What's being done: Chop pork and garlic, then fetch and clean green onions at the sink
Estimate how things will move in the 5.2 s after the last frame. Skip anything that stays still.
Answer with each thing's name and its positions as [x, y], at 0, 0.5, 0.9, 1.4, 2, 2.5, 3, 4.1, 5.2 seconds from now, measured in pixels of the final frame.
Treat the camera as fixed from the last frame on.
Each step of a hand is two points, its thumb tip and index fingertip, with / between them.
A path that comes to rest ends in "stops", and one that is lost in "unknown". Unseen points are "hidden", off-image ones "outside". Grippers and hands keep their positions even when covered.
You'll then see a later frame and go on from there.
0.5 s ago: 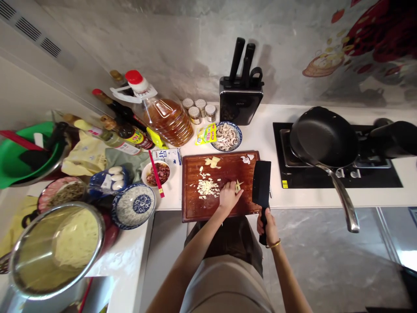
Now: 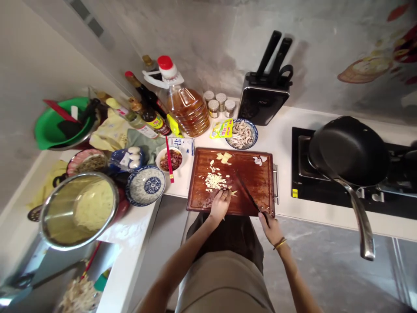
black cleaver: [248, 194] [252, 204] [246, 203] [248, 206] [245, 206] [246, 211] [243, 210] [242, 209] [247, 201]
left hand: [229, 197]/[231, 191] [227, 201]/[228, 192] [228, 199]/[231, 195] [228, 199]/[231, 196] [227, 201]/[230, 197] [226, 201]/[230, 197] [225, 202]/[227, 197] [224, 200]/[227, 198] [215, 195]/[215, 188]
right hand: [260, 214]/[258, 215] [267, 221]/[265, 220] [264, 224]/[266, 224] [263, 226]/[265, 228] [260, 228]/[263, 230] [259, 231]/[262, 236] [257, 234]/[259, 239] [252, 232]/[253, 241] [260, 214]/[265, 217]

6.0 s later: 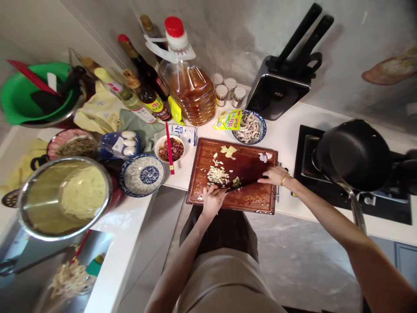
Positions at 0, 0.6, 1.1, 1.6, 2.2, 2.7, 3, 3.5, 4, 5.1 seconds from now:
black cleaver: [241, 187] [242, 188] [238, 182] [238, 182] [232, 179] [237, 188] [246, 176] [256, 189] [253, 202] [244, 162]
left hand: [226, 194]/[227, 191] [226, 195]/[228, 191] [223, 196]/[225, 191] [222, 193]/[223, 189] [219, 191]/[219, 187] [220, 194]/[222, 189] [239, 204]/[237, 189] [228, 187]/[225, 174] [242, 197]/[242, 183] [291, 238]/[295, 237]
right hand: [259, 181]/[266, 178] [260, 185]/[267, 183] [253, 175]/[261, 170] [252, 174]/[258, 169] [250, 175]/[257, 172] [256, 189]/[265, 189] [265, 189]/[265, 204] [275, 211]/[275, 213] [270, 226]/[270, 218] [305, 216]/[304, 216]

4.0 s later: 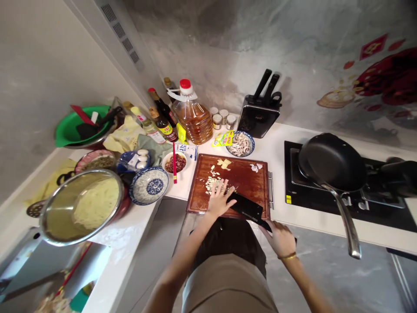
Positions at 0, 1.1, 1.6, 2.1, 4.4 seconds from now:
black cleaver: [248, 208] [239, 173] stops
small white bowl: hidden hidden hidden [286, 231] [312, 270]
dish drawer: hidden [311, 227] [317, 230] [322, 252] [336, 241]
left hand: [236, 200]/[235, 188] [291, 249]/[296, 248] [302, 235]/[301, 234] [281, 237]/[281, 236] [310, 282]/[308, 280]
right hand: [263, 228]/[264, 222] [308, 231]/[308, 231] [314, 229]/[312, 233] [317, 258]/[314, 260] [307, 251]/[297, 251]

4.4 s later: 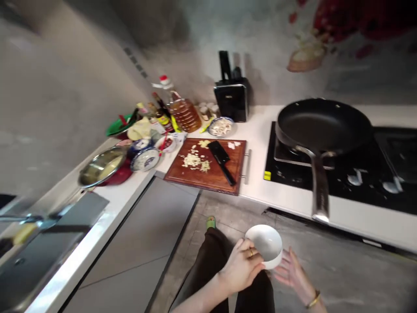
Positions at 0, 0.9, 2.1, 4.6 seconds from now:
black cleaver: [220, 156] [220, 156] [220, 155] [197, 180]
small white bowl: [264, 245] [194, 151] [195, 127] [195, 127]
left hand: [264, 267]/[265, 266] [159, 161]/[165, 158] [186, 152]/[190, 145] [179, 150]/[188, 147]
right hand: [290, 245]/[280, 247] [195, 156]/[203, 156] [222, 165]/[226, 161] [179, 190]/[184, 193]

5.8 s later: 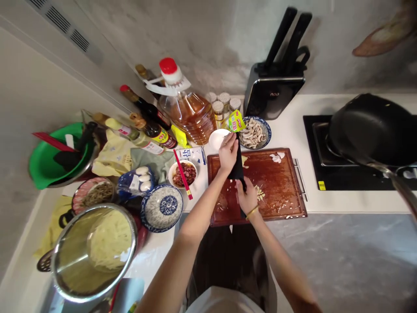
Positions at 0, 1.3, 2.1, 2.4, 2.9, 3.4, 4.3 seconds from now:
black cleaver: hidden [253, 202] [237, 162] [264, 186] [265, 195] [267, 191] [271, 191]
ginger slices: [244, 162] [244, 162] [244, 162] [244, 162] [239, 162] [240, 164] [228, 146]
left hand: [237, 143]/[238, 136] [233, 189]/[227, 176] [229, 151]/[227, 141] [231, 154]/[233, 148] [245, 167]/[246, 160] [238, 164]/[242, 162] [236, 149]/[237, 147]

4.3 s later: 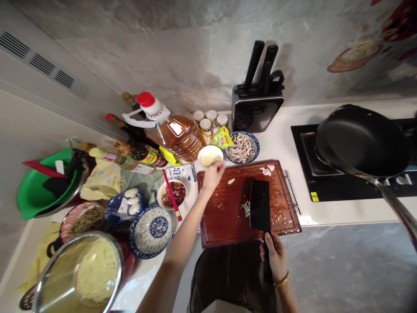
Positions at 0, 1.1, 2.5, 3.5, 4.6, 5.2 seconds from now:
black cleaver: [261, 208] [265, 231] [214, 169] [283, 210] [291, 205] [254, 205]
ginger strips: [246, 209] [246, 209] [207, 157] [210, 159] hidden hidden
garlic skins: [268, 170] [268, 170] [268, 170] [268, 170] [262, 173] [218, 196]
left hand: [223, 166]/[225, 164] [245, 216]/[241, 198] [212, 166]/[204, 152] [259, 179]/[263, 170] [266, 176]/[263, 172] [216, 205]/[214, 200]
right hand: [266, 236]/[264, 236] [266, 261]/[264, 263] [222, 182]/[224, 185] [291, 237]/[289, 239] [307, 233]/[303, 233] [274, 230]/[271, 229]

